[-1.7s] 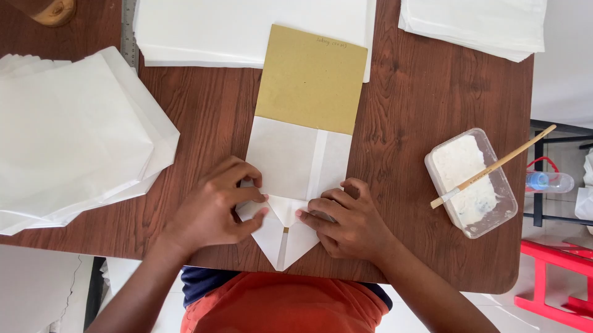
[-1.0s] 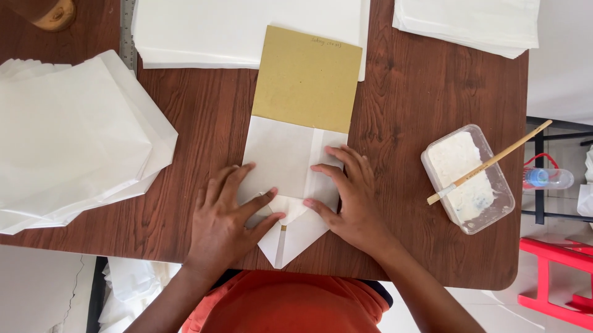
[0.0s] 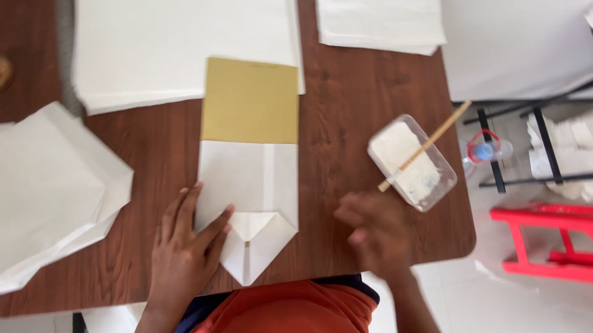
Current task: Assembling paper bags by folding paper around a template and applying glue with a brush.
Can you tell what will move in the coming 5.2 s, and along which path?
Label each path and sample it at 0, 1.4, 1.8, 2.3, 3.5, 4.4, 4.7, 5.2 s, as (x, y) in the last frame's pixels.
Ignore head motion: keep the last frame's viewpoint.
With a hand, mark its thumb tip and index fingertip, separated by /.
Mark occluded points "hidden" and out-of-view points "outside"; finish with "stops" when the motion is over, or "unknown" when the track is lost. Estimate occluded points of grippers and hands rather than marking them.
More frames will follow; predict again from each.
wooden glue brush: (425, 146) (551, 149) (551, 147) (533, 132) (476, 144) (364, 213) (364, 198) (373, 204)
white paper bag: (247, 203) (248, 205) (249, 204) (257, 204) (265, 206) (257, 210) stops
left hand: (227, 229)/(232, 209) (241, 233)/(239, 226) (243, 233)/(240, 226) (247, 231)/(247, 223) (252, 228)/(254, 156) (247, 236)/(245, 155) (249, 247)/(258, 178) (249, 218)/(250, 189)
right hand: (356, 235)/(344, 209) (529, 149)/(500, 151) (526, 145)/(501, 148) (533, 130)/(503, 138) (496, 134)/(490, 146) (362, 209)/(358, 212) (378, 192)/(368, 197) (383, 200)/(373, 203)

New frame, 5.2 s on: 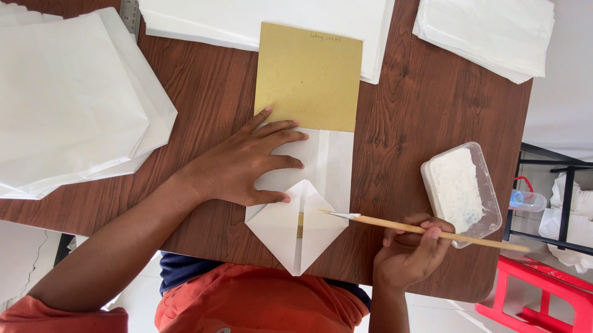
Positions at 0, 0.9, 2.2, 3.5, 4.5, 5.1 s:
wooden glue brush: (423, 230) (357, 267) (375, 270) outside (579, 288) (532, 220)
white paper bag: (300, 194) (296, 195) (295, 197) (321, 194) (307, 177) (318, 193)
left hand: (289, 200)/(299, 171) (305, 182)/(297, 180) (307, 194)/(298, 182) (321, 197)/(316, 193) (304, 181)/(300, 185) (326, 199)/(315, 195)
right hand: (436, 229)/(421, 228) (358, 277)/(357, 266) (389, 287)/(381, 273) outside/(567, 285) (579, 276)/(549, 266) (553, 218)/(523, 218)

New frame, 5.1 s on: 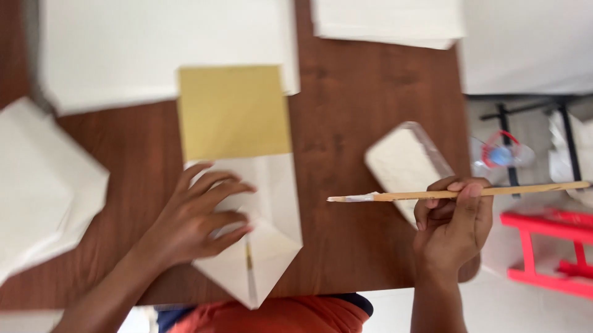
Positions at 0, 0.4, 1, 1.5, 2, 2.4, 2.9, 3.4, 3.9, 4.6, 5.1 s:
wooden glue brush: (459, 193) (354, 164) (328, 150) (359, 149) (378, 152) (382, 252) (312, 285) (318, 285) (341, 270) (555, 281) (522, 278)
left hand: (254, 225)/(243, 224) (248, 221)/(234, 225) (245, 220)/(242, 222) (243, 221)/(245, 205) (248, 219)/(246, 212) (243, 211)/(241, 212) (237, 208)/(235, 211) (240, 206)/(232, 210) (238, 207)/(235, 211) (221, 188)/(214, 187) unknown
right hand: (475, 187)/(451, 193) (340, 164)/(331, 176) (318, 149)/(308, 165) (358, 146)/(342, 156) (376, 150)/(359, 157) (348, 249)/(337, 245) (310, 306)/(310, 282) (314, 292)/(316, 279) (315, 262)/(317, 253) (564, 273)/(540, 265) (504, 250)/(489, 242)

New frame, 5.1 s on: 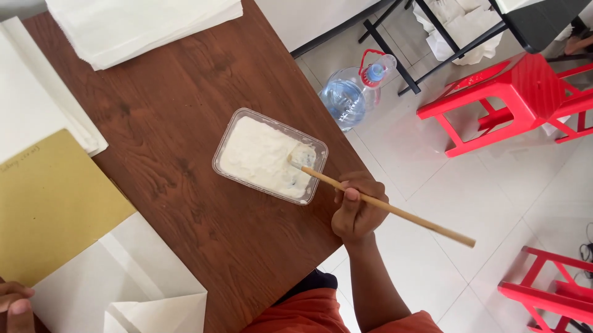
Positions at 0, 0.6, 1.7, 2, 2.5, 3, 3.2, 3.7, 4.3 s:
wooden glue brush: (381, 204) (380, 178) (171, 312) (180, 320) (167, 308) (191, 307) (188, 311) (196, 278) (218, 262)
white paper bag: (125, 291) (128, 296) (125, 320) (128, 315) (126, 317) (122, 321) (117, 324) (111, 329) (114, 328)
right hand: (354, 189)/(346, 186) (376, 168)/(359, 173) (177, 295)/(187, 288) (187, 300)/(194, 290) (178, 287)/(184, 286) (197, 287)/(204, 278) (197, 292)/(206, 287) (210, 256)/(209, 264) (242, 236)/(234, 246)

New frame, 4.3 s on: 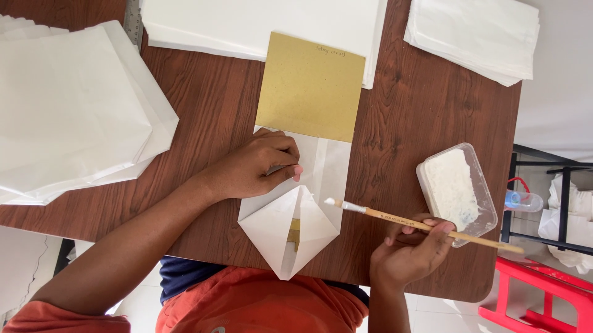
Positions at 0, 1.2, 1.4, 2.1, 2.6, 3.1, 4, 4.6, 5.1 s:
wooden glue brush: (423, 227) (446, 222) (518, 223) (478, 193) (483, 194) stops
left hand: (300, 171)/(296, 183) (303, 172)/(298, 182) (300, 174)/(301, 182) (278, 213)/(264, 208) (279, 206)/(282, 204) (272, 208)/(276, 208) (273, 221)/(273, 218) (274, 224)/(274, 215) (299, 224)/(276, 214)
right hand: (446, 226)/(422, 225) (479, 219)/(453, 222) (533, 212)/(509, 222) (498, 180)/(487, 209) (349, 220)/(350, 219) (321, 209)/(321, 207) (316, 220)/(312, 216) (306, 231)/(301, 234) (306, 240)/(303, 236)

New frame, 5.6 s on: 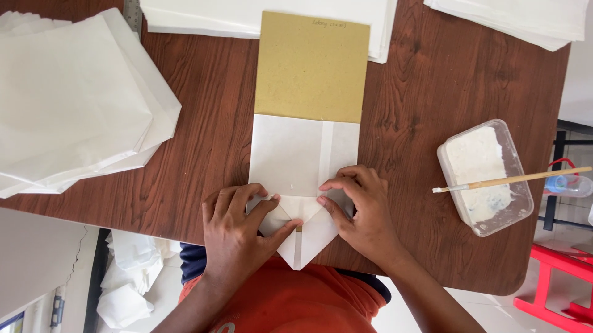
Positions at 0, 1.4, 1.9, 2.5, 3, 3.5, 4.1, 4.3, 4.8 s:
wooden glue brush: (512, 179) (520, 183) (530, 273) (358, 281) (361, 281) (392, 260) (380, 288) (376, 300) (382, 296)
white paper bag: (303, 185) (300, 183) (301, 197) (293, 190) stops
left hand: (302, 217)/(274, 201) (268, 200)/(271, 193) (270, 215)/(274, 205) stops
right hand: (320, 198)/(323, 191) (561, 165)/(532, 172) (567, 291)/(534, 271) (406, 322)/(390, 309) outside/(401, 307) (447, 269)/(418, 257) (427, 313)/(416, 292) (414, 310)/(426, 332) (431, 310)/(427, 311)

